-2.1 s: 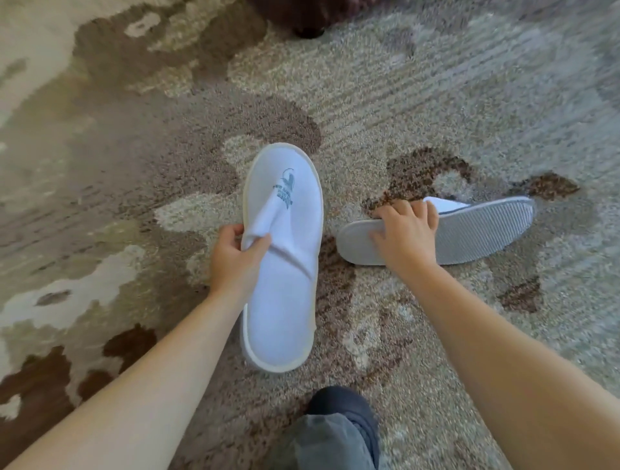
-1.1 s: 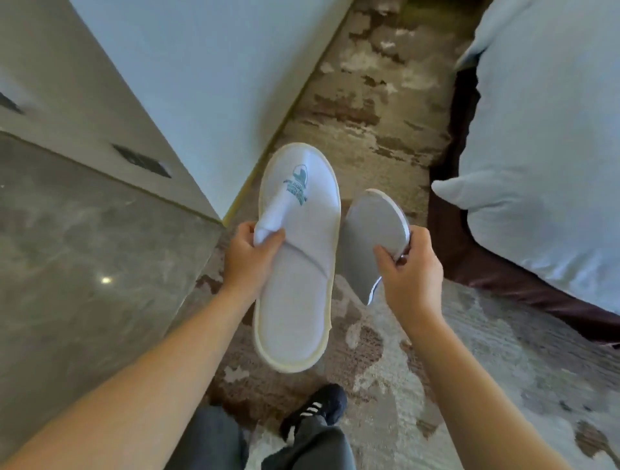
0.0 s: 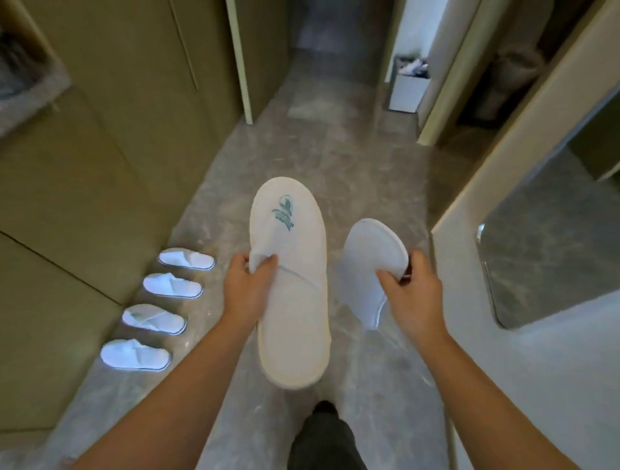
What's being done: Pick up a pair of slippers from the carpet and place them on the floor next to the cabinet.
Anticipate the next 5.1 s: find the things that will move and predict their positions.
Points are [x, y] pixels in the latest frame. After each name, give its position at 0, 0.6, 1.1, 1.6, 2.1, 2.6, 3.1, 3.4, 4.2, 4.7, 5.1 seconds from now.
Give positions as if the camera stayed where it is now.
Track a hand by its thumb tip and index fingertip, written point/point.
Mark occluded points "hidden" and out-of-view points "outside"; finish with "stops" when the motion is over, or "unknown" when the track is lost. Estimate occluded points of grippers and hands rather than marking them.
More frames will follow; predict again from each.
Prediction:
white slipper with cream trim: [290, 281] [223, 152] [198, 134] [212, 176] [210, 215] [213, 215] [212, 221] [211, 225] [229, 199] [229, 193] [229, 193]
white slipper with gray trim: [371, 269] [259, 104] [216, 98] [215, 149] [214, 185] [222, 198] [220, 201] [219, 204] [241, 175] [216, 193] [203, 220]
left hand: [272, 252]/[263, 255] [202, 121]/[198, 128] [178, 112]/[176, 119] [195, 166]/[193, 170] [199, 207]/[197, 209] [203, 208]/[203, 210] [203, 215]/[200, 216] [202, 218]/[199, 220] [222, 191]/[220, 197] [213, 199]/[215, 200] [199, 228]/[194, 233]
right hand: [378, 267]/[394, 260] [265, 102]/[269, 94] [221, 95]/[220, 89] [219, 147]/[219, 142] [223, 185]/[222, 184] [232, 194]/[228, 189] [230, 208]/[227, 200] [230, 210]/[229, 203] [247, 180]/[249, 177] [225, 197]/[226, 194] [212, 223]/[214, 218]

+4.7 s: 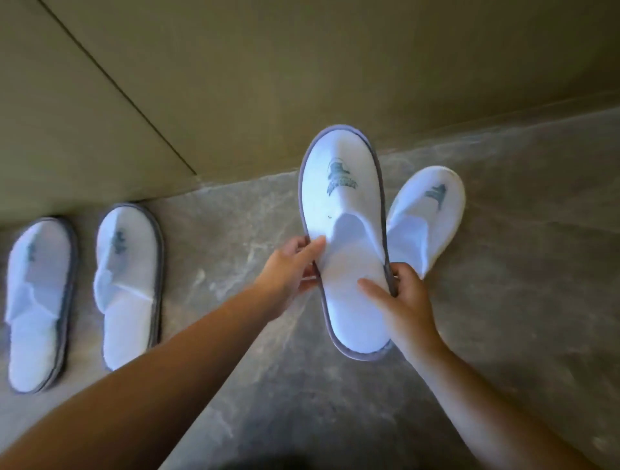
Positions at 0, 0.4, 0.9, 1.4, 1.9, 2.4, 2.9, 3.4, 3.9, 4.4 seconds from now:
white slipper with cream trim: [422, 223] [422, 223] [422, 223] [422, 223] [422, 223] [422, 223] [422, 223] [416, 230] [465, 218] [463, 204]
white slipper with gray trim: [347, 241] [228, 262] [228, 261] [225, 253] [222, 253] [221, 254] [220, 259] stops
left hand: [322, 242]/[327, 247] [197, 268]/[186, 258] [140, 314]/[101, 286] [162, 326]/[99, 296] [163, 327]/[104, 293] [166, 325]/[105, 292] [253, 324]/[233, 275] [264, 325]/[243, 273] [373, 291]/[361, 241] [407, 289]/[389, 235]
right hand: [357, 278]/[371, 276] [244, 289]/[252, 293] [230, 307]/[269, 270] [201, 326]/[248, 269] [204, 327]/[247, 270] [201, 325]/[243, 268] [297, 297]/[333, 265] [341, 272]/[407, 254] [427, 290]/[476, 245] [472, 278]/[488, 228]

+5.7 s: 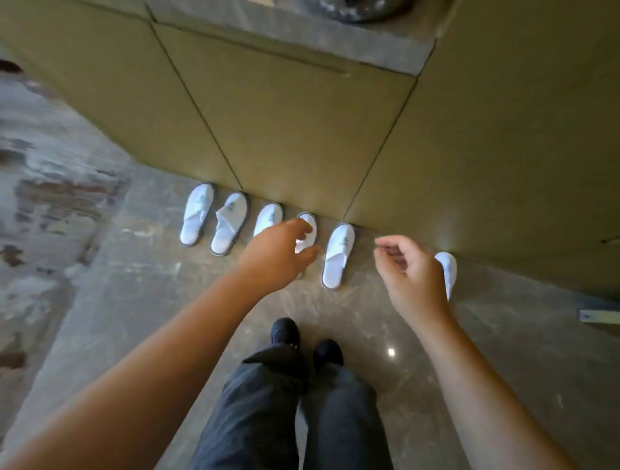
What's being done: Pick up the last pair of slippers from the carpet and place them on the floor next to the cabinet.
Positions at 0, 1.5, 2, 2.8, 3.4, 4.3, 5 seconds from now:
left hand: [318, 240]/[311, 224] outside outside outside outside outside outside
right hand: [373, 247]/[368, 243] outside outside outside outside outside outside

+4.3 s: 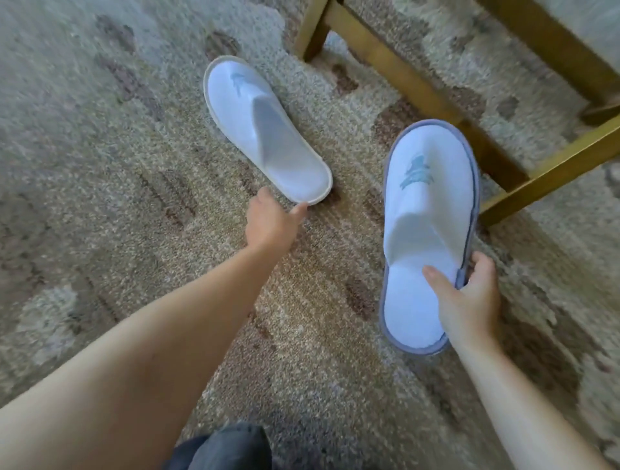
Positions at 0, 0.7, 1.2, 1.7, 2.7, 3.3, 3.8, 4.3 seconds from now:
white slipper with gray trim: [428, 235] [435, 270] [379, 234] hidden hidden hidden hidden hidden
white slipper with cream trim: [266, 131] [280, 103] [272, 165] hidden hidden hidden hidden hidden
left hand: [305, 200]/[267, 190] [316, 189]/[275, 180] [271, 242]/[257, 234] unknown
right hand: [425, 264]/[450, 247] [430, 291]/[458, 271] [375, 262]/[396, 248] unknown

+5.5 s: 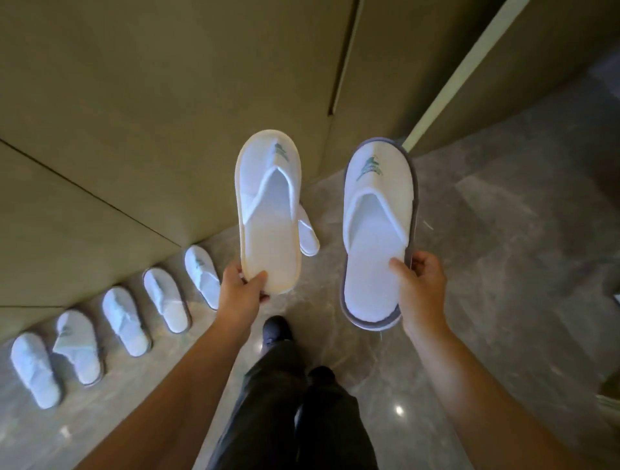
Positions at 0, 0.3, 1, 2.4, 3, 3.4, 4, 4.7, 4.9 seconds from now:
white slipper with gray trim: [379, 234] [350, 201] [305, 223] [238, 256] stops
white slipper with cream trim: [268, 212] [276, 198] [269, 228] [277, 240] stops
left hand: [261, 269]/[251, 264] [273, 240]/[264, 237] [277, 257]/[273, 255] [233, 278]/[223, 275] [227, 292]/[204, 289] [227, 291]/[198, 290] [228, 292]/[201, 289] [228, 290]/[200, 287] [242, 280]/[218, 271]
right hand: [389, 258]/[397, 255] [359, 217]/[362, 218] [314, 232]/[316, 230] [250, 264]/[251, 262] [249, 270]/[250, 268] [240, 286]/[253, 264] [241, 285]/[254, 261] [238, 284]/[254, 260] [249, 277]/[261, 257]

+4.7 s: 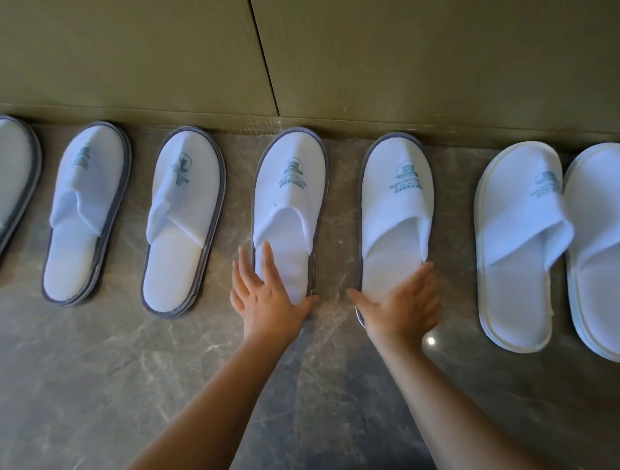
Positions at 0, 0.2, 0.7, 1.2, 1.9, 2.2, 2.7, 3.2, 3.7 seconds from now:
white slipper with cream trim: [596, 250] [596, 250] [596, 250] [596, 250] [596, 250] [596, 250] [594, 237] [615, 240] [615, 242]
white slipper with cream trim: [520, 245] [520, 245] [518, 233] [505, 232] [500, 230] [495, 240] stops
left hand: [317, 288]/[261, 237] [373, 293]/[328, 227] [422, 321]/[401, 251] [418, 319]/[402, 252] [426, 320]/[402, 250] [514, 338]/[507, 263] [513, 352]/[531, 283] [523, 349]/[531, 284] [522, 347]/[535, 283]
right hand: [348, 287]/[425, 259] [391, 295]/[457, 266] [466, 304]/[547, 276] [464, 305]/[538, 273] [455, 297]/[532, 268] [556, 309]/[617, 289] [561, 322]/outside [570, 317]/outside [572, 320]/outside

